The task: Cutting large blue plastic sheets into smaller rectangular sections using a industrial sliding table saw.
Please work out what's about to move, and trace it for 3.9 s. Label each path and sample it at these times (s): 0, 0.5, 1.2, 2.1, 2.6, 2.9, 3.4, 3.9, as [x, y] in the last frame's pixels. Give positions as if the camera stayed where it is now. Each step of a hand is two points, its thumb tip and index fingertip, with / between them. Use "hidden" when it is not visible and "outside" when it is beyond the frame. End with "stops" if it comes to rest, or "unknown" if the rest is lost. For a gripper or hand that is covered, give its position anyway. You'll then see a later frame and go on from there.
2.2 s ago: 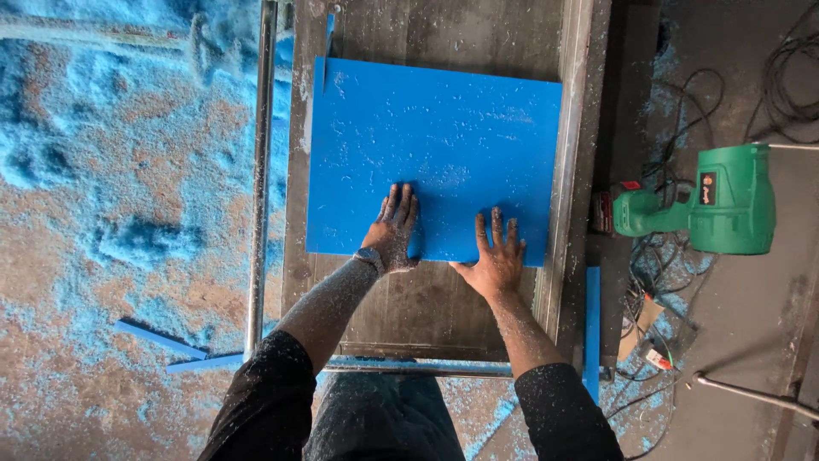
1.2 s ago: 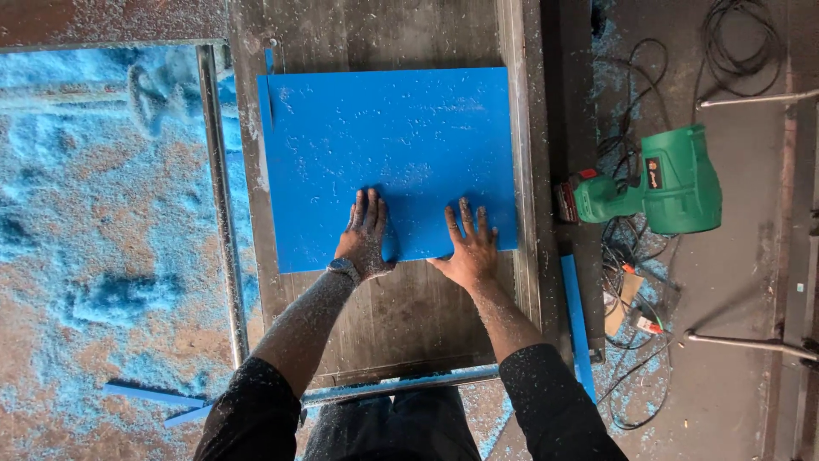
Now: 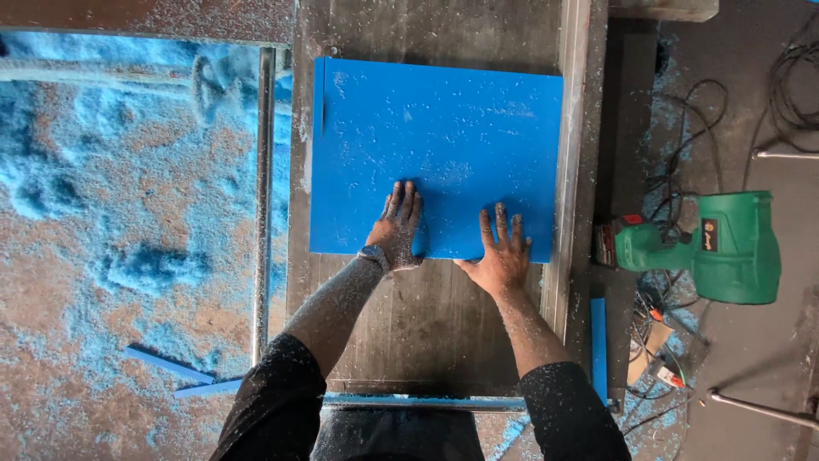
blue rectangular plastic sheet: [436, 160] [434, 147] [437, 136] [433, 117] [434, 103] [433, 96] [430, 76] [430, 65]
left hand: [419, 259]/[416, 193] [420, 254]/[416, 181] [422, 241]/[418, 171] [418, 225]/[414, 152] [416, 216]/[416, 139] [417, 209]/[417, 132] [420, 192]/[414, 114] [415, 176]/[408, 97]
right hand: [456, 264]/[483, 211] [457, 254]/[484, 202] [459, 244]/[487, 191] [455, 226]/[483, 173] [454, 216]/[484, 162] [455, 208]/[486, 153] [458, 190]/[483, 132] [452, 173]/[478, 116]

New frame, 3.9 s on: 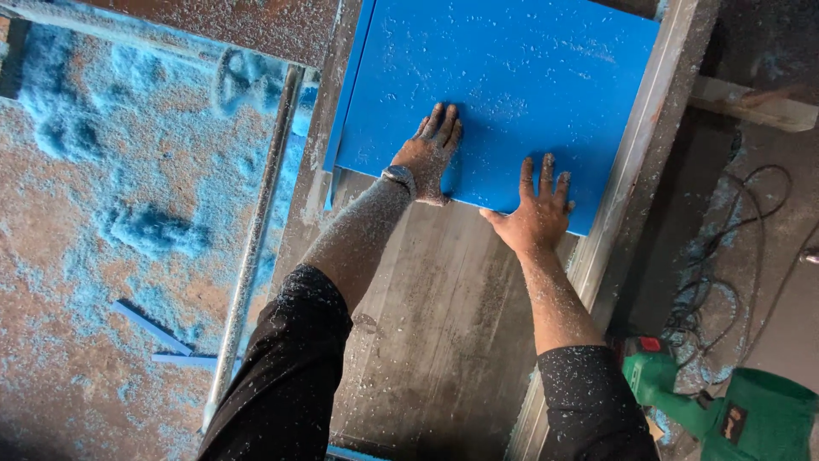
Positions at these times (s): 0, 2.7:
blue rectangular plastic sheet: [490, 92] outside
left hand: [441, 206]/[455, 119] [89, 374]/[97, 349]
right hand: [482, 213]/[528, 159] [336, 372]/[365, 399]

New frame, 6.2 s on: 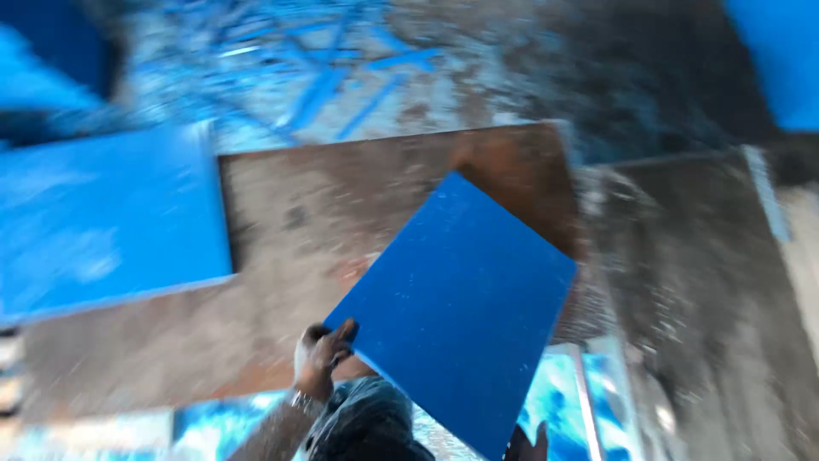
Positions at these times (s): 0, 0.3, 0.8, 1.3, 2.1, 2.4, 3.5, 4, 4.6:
blue rectangular plastic sheet: [457, 307] [379, 353] [285, 354] [249, 359] [230, 238] [212, 233] [190, 285] [125, 309] outside
left hand: [346, 324]/[335, 333] [242, 362]/[247, 362] [172, 453]/[182, 451] [106, 389]/[130, 388] [126, 280]/[133, 281] [92, 281]/[89, 276] [51, 284]/[86, 295] outside/[9, 328] outside
right hand: [533, 456]/[530, 435] [445, 413]/[430, 400] [384, 400]/[371, 393] [340, 425]/[349, 408] [295, 297]/[305, 299] [301, 295]/[321, 302] [284, 272]/[306, 267] [227, 271]/[250, 289] [99, 234]/[106, 257]

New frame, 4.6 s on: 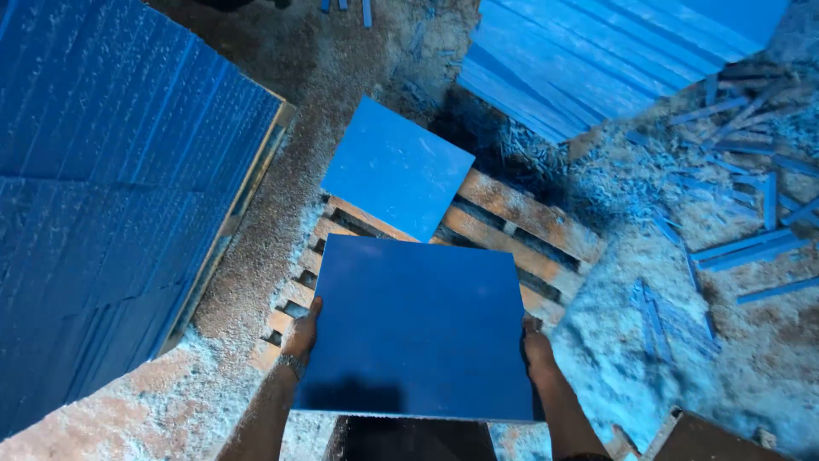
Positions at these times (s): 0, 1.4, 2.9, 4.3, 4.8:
blue rectangular plastic sheet: [417, 325] [428, 174] [428, 174] hidden hidden
left hand: [317, 302]/[327, 326] [328, 191]/[321, 197] [477, 134]/[462, 143] outside outside
right hand: [529, 318]/[515, 337] [457, 275]/[454, 286] [540, 282]/[526, 283] unknown

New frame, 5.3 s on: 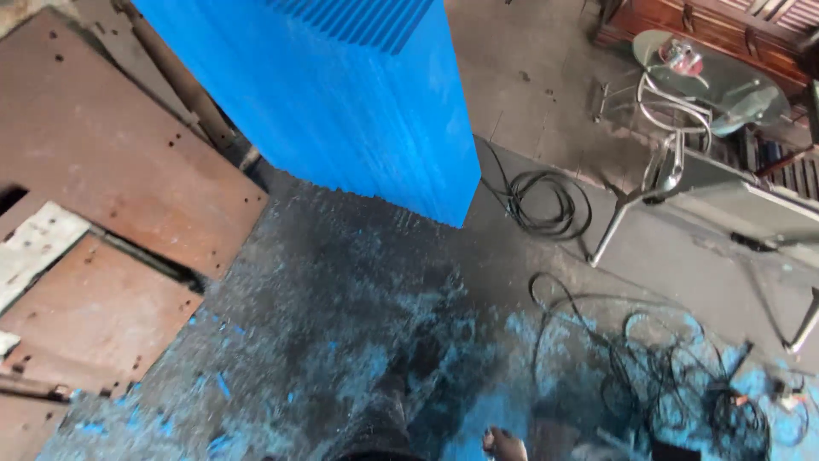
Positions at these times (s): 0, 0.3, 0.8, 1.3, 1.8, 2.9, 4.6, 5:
long blue plastic sheet: hidden [477, 86] [477, 86] [477, 86] [491, 120] [469, 83] [591, 275] [583, 264]
left hand: [307, 444]/[299, 444] [406, 241]/[396, 250] [438, 253]/[432, 269] [425, 293]/[430, 299] [434, 272]/[437, 275] [450, 105]/[435, 135] unknown
right hand: [488, 425]/[487, 428] [519, 347]/[513, 353] [577, 238]/[574, 243] [515, 107]/[513, 113] [492, 59]/[491, 67] [490, 75]/[491, 81] [457, 166]/[454, 183] [454, 294]/[456, 311]

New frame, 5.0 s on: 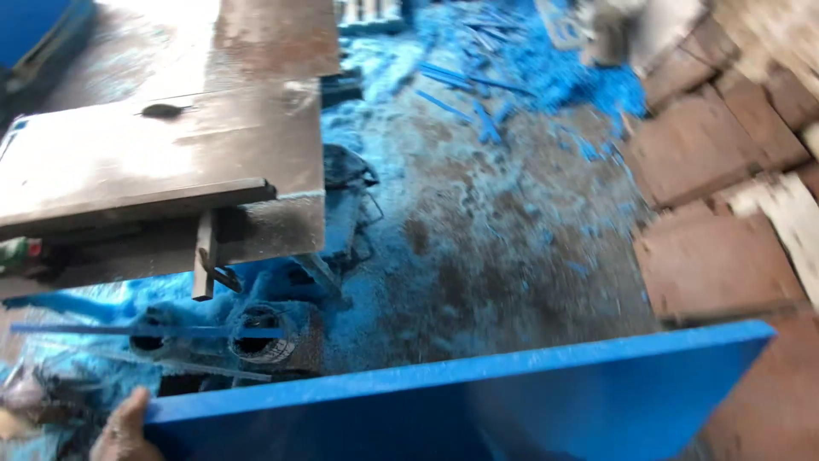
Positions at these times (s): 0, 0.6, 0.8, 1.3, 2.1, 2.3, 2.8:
long blue plastic sheet: [461, 410] [359, 252] [361, 192] [347, 85] [293, 56] [261, 49] [227, 55]
left hand: [116, 396]/[116, 392] [25, 258]/[41, 260] [70, 152]/[89, 177] [155, 73]/[176, 115] [221, 124]/[243, 147] [249, 124]/[266, 144] [229, 98]/[243, 114]
right hand: [525, 354]/[503, 341] [511, 268]/[491, 265] [507, 206]/[488, 208] [450, 33]/[437, 47] outside outside [264, 5]/[265, 15]

